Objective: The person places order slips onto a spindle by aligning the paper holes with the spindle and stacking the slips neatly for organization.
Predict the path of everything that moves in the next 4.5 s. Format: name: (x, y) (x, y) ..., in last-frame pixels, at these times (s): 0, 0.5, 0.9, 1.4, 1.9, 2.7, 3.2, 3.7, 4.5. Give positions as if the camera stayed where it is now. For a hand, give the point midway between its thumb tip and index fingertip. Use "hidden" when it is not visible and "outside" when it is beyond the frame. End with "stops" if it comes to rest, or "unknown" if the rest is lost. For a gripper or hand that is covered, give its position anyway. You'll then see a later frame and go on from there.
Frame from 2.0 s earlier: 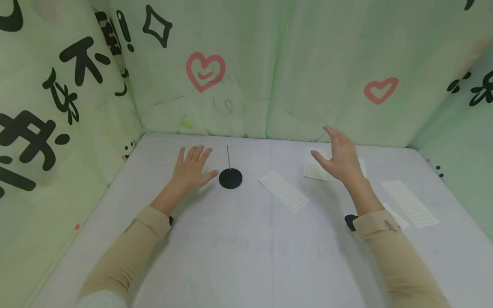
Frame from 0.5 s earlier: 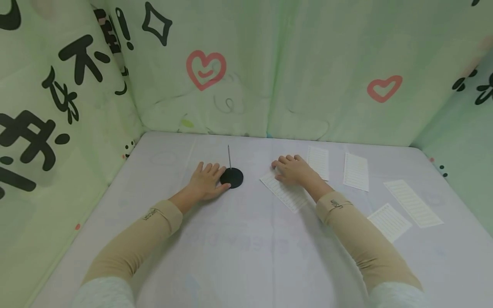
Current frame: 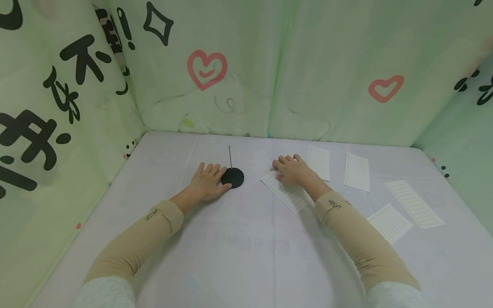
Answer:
white lined order slip: (285, 192) (285, 192) (285, 191) (285, 183) (284, 176) (270, 191) (267, 196) (261, 187) (248, 162)
right hand: (281, 172) (281, 172) (281, 172) (287, 161) (291, 157) (276, 168) (271, 173) (274, 178) (274, 176)

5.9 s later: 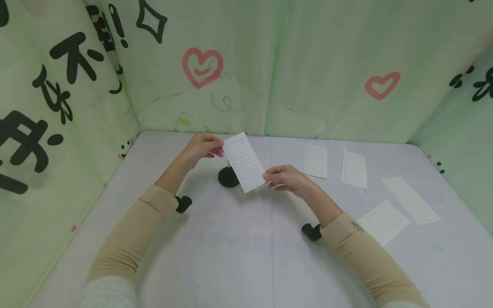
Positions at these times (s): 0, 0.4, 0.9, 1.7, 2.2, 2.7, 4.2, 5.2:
white lined order slip: (244, 162) (244, 160) (243, 160) (243, 171) (244, 178) (244, 183) (243, 187) (242, 186)
left hand: (231, 144) (231, 143) (231, 142) (229, 156) (231, 164) (232, 168) stops
right hand: (269, 176) (268, 175) (266, 175) (267, 182) (268, 188) (267, 194) (270, 193) (306, 154)

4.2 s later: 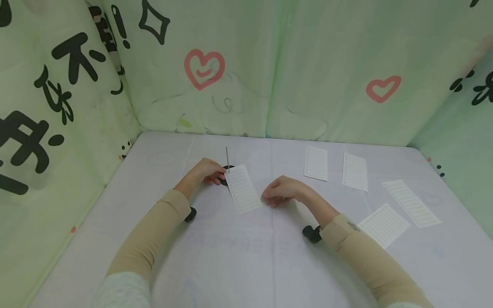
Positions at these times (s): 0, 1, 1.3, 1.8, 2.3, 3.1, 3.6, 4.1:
right hand: (271, 195) (307, 156) (318, 151) (326, 152) stops

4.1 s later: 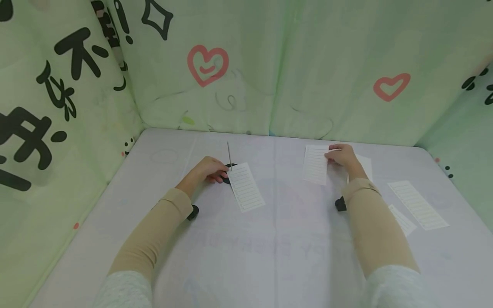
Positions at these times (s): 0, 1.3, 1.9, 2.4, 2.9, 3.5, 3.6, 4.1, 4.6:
white lined order slip: (315, 164) (301, 159) (276, 179) (269, 199) (266, 204) (255, 182) (252, 179) (247, 163) (244, 160)
left hand: (235, 170) (231, 166) (239, 162) (255, 176) (253, 181) (240, 163) (238, 160) (233, 145) (231, 141)
right hand: (332, 152) (320, 147) (288, 161) (277, 177) (275, 182) (277, 191) (276, 192) (271, 178) (267, 175)

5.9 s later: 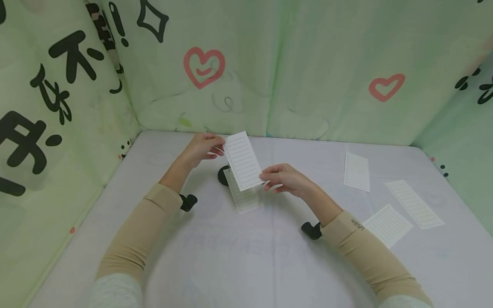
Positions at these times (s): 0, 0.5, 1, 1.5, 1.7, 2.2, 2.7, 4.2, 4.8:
white lined order slip: (243, 161) (244, 161) (244, 174) (244, 182) (243, 184) (244, 187) stops
left hand: (233, 142) (233, 143) (233, 158) (233, 166) (233, 169) stops
right hand: (266, 177) (265, 177) (268, 186) (267, 194) (267, 197) (267, 200) (267, 201) (332, 189) (388, 202)

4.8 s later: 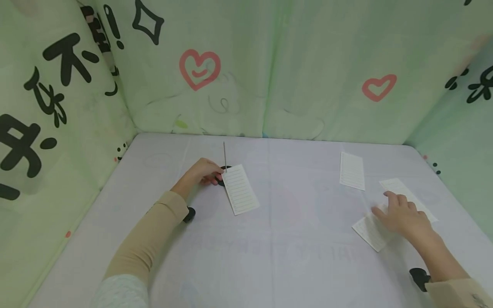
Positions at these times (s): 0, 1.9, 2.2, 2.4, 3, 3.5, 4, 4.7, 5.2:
white lined order slip: (374, 229) hidden hidden hidden (371, 208) (330, 188) (296, 184) (260, 207) (256, 211)

